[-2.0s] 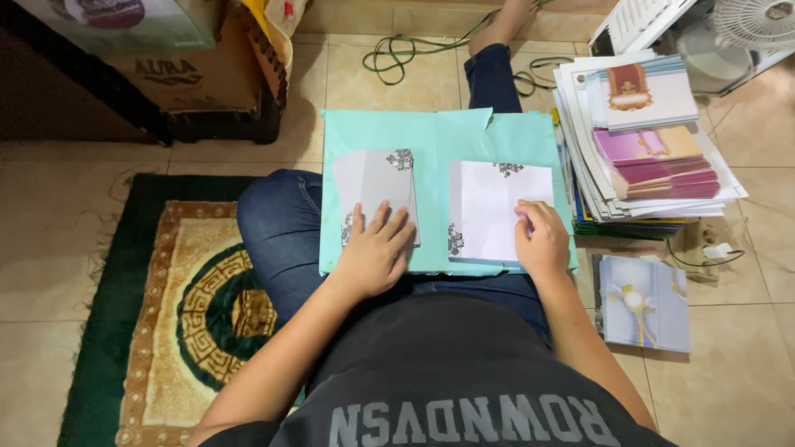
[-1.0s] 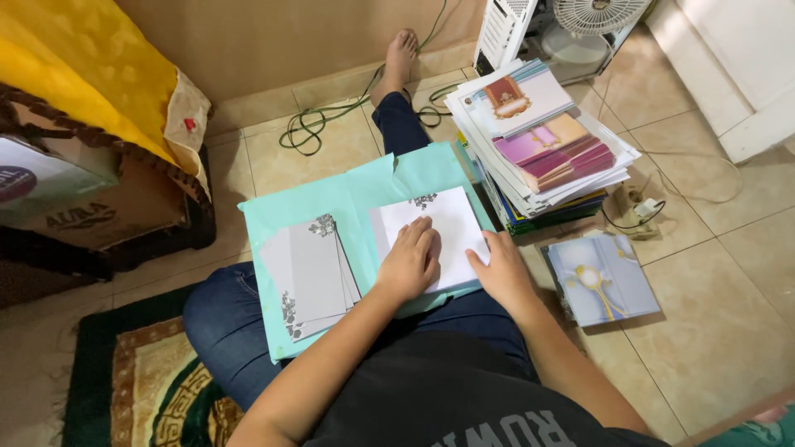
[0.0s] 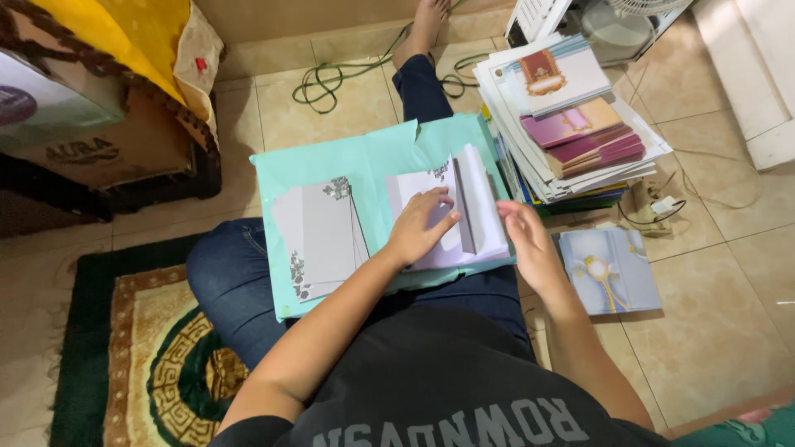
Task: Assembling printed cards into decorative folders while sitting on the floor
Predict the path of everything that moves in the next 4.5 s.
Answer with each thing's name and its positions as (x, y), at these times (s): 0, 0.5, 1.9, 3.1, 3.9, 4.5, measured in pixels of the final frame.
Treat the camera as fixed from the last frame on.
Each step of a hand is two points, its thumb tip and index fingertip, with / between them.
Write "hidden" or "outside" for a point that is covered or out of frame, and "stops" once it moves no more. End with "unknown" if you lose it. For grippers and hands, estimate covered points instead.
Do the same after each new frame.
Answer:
grey and white card with black floral corners: (450, 217) (431, 218) stops
left hand: (459, 216)/(452, 206) (424, 204)/(404, 163) (435, 201)/(432, 172) (435, 202)/(431, 171) (438, 196)/(435, 167) (441, 210)/(431, 180)
right hand: (511, 215)/(497, 204) (456, 240)/(449, 214) (447, 200)/(435, 173) (458, 244)/(444, 214) (459, 251)/(447, 222) (459, 243)/(444, 216)

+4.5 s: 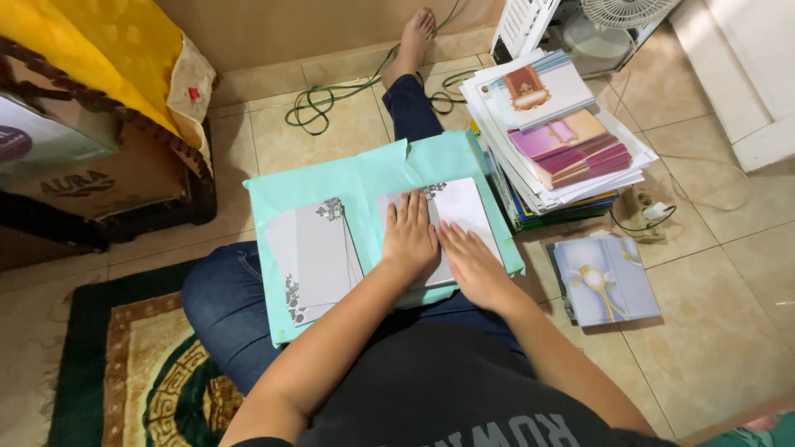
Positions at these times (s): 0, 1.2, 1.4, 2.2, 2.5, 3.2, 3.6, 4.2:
left hand: (432, 228)/(421, 198) (430, 226)/(428, 198) (429, 224)/(425, 196) (432, 231)/(427, 202) (438, 217)/(436, 197) (500, 290)/(485, 285) (489, 281)/(484, 277) (439, 309)/(453, 247)
right hand: (452, 260)/(436, 233) (441, 223)/(431, 195) (443, 230)/(434, 203) (442, 230)/(430, 202) (455, 270)/(445, 239) (447, 275)/(444, 234) (444, 272)/(445, 232) (477, 235)/(453, 233)

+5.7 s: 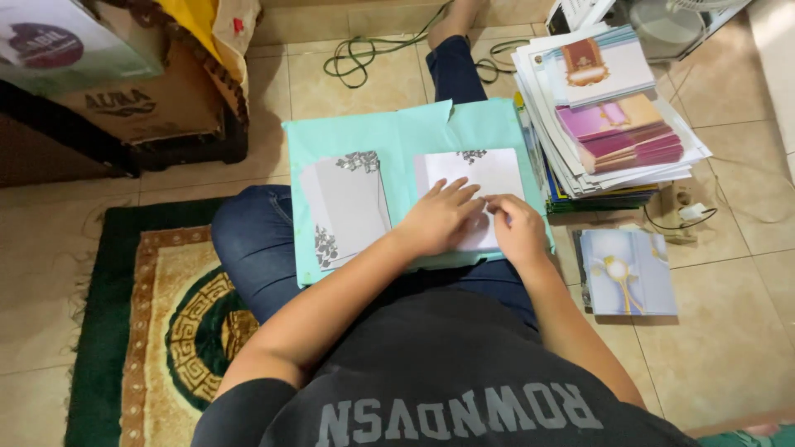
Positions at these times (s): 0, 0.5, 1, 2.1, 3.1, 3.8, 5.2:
grey and white card with black floral corners: (471, 199) (477, 199) (474, 195) (473, 195) (476, 196) (473, 197) (453, 198)
left hand: (465, 227)/(480, 202) (473, 210)/(458, 174) (472, 208)/(464, 176) (472, 181)/(475, 187) (471, 182)/(474, 196) (472, 187)/(474, 192) (465, 179)/(458, 151)
right hand: (498, 208)/(489, 207) (520, 203)/(529, 190) (506, 199)/(522, 183) (489, 209)/(482, 188) (494, 220)/(486, 210) (479, 217)/(481, 201) (489, 214)/(471, 186)

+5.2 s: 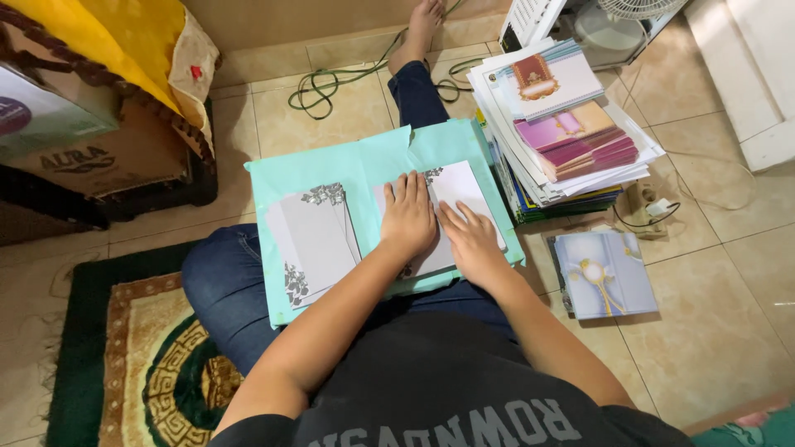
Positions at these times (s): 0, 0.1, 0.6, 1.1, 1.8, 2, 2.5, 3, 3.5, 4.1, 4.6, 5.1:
right hand: (457, 237)/(436, 211) (451, 227)/(432, 203) (448, 222)/(432, 196) (454, 242)/(436, 216) (448, 235)/(439, 205) (453, 243)/(442, 213) (444, 223)/(435, 194) (436, 205)/(421, 178) (454, 244)/(438, 216) (454, 249)/(445, 217) (440, 206)/(429, 178) (446, 224)/(436, 194)

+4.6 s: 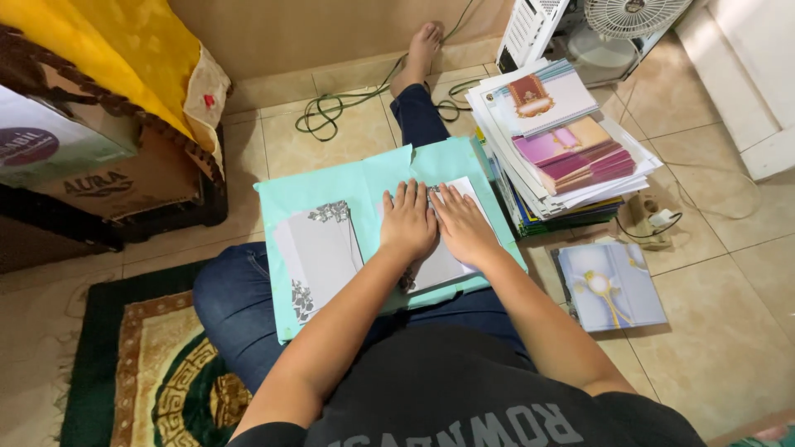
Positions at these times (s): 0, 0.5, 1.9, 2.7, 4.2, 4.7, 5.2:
right hand: (442, 221)/(431, 194) (448, 238)/(437, 209) (460, 266)/(442, 239) (461, 267)/(447, 237) (456, 250)/(435, 222) (448, 238)/(436, 209) (451, 237)/(438, 211)

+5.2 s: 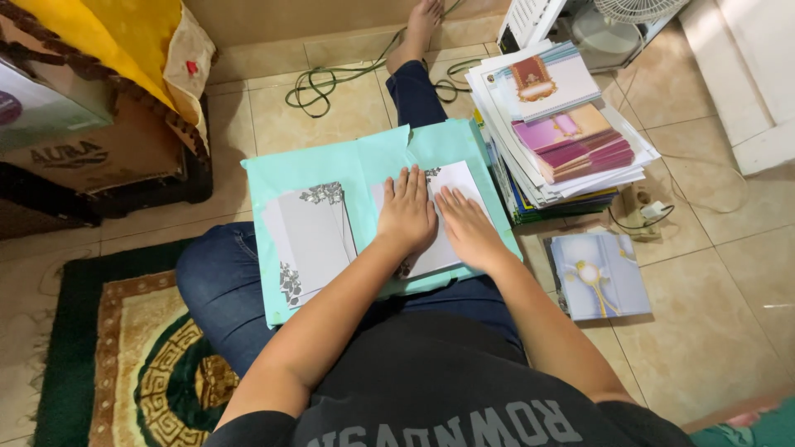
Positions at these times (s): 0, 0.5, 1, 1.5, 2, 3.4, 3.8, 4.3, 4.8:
right hand: (448, 224)/(435, 196) (454, 246)/(442, 218) (447, 227)/(432, 199) (438, 205)/(419, 181) (457, 255)/(436, 227) (444, 214)/(429, 187) (453, 240)/(441, 213) (446, 223)/(434, 196) (438, 200)/(424, 173)

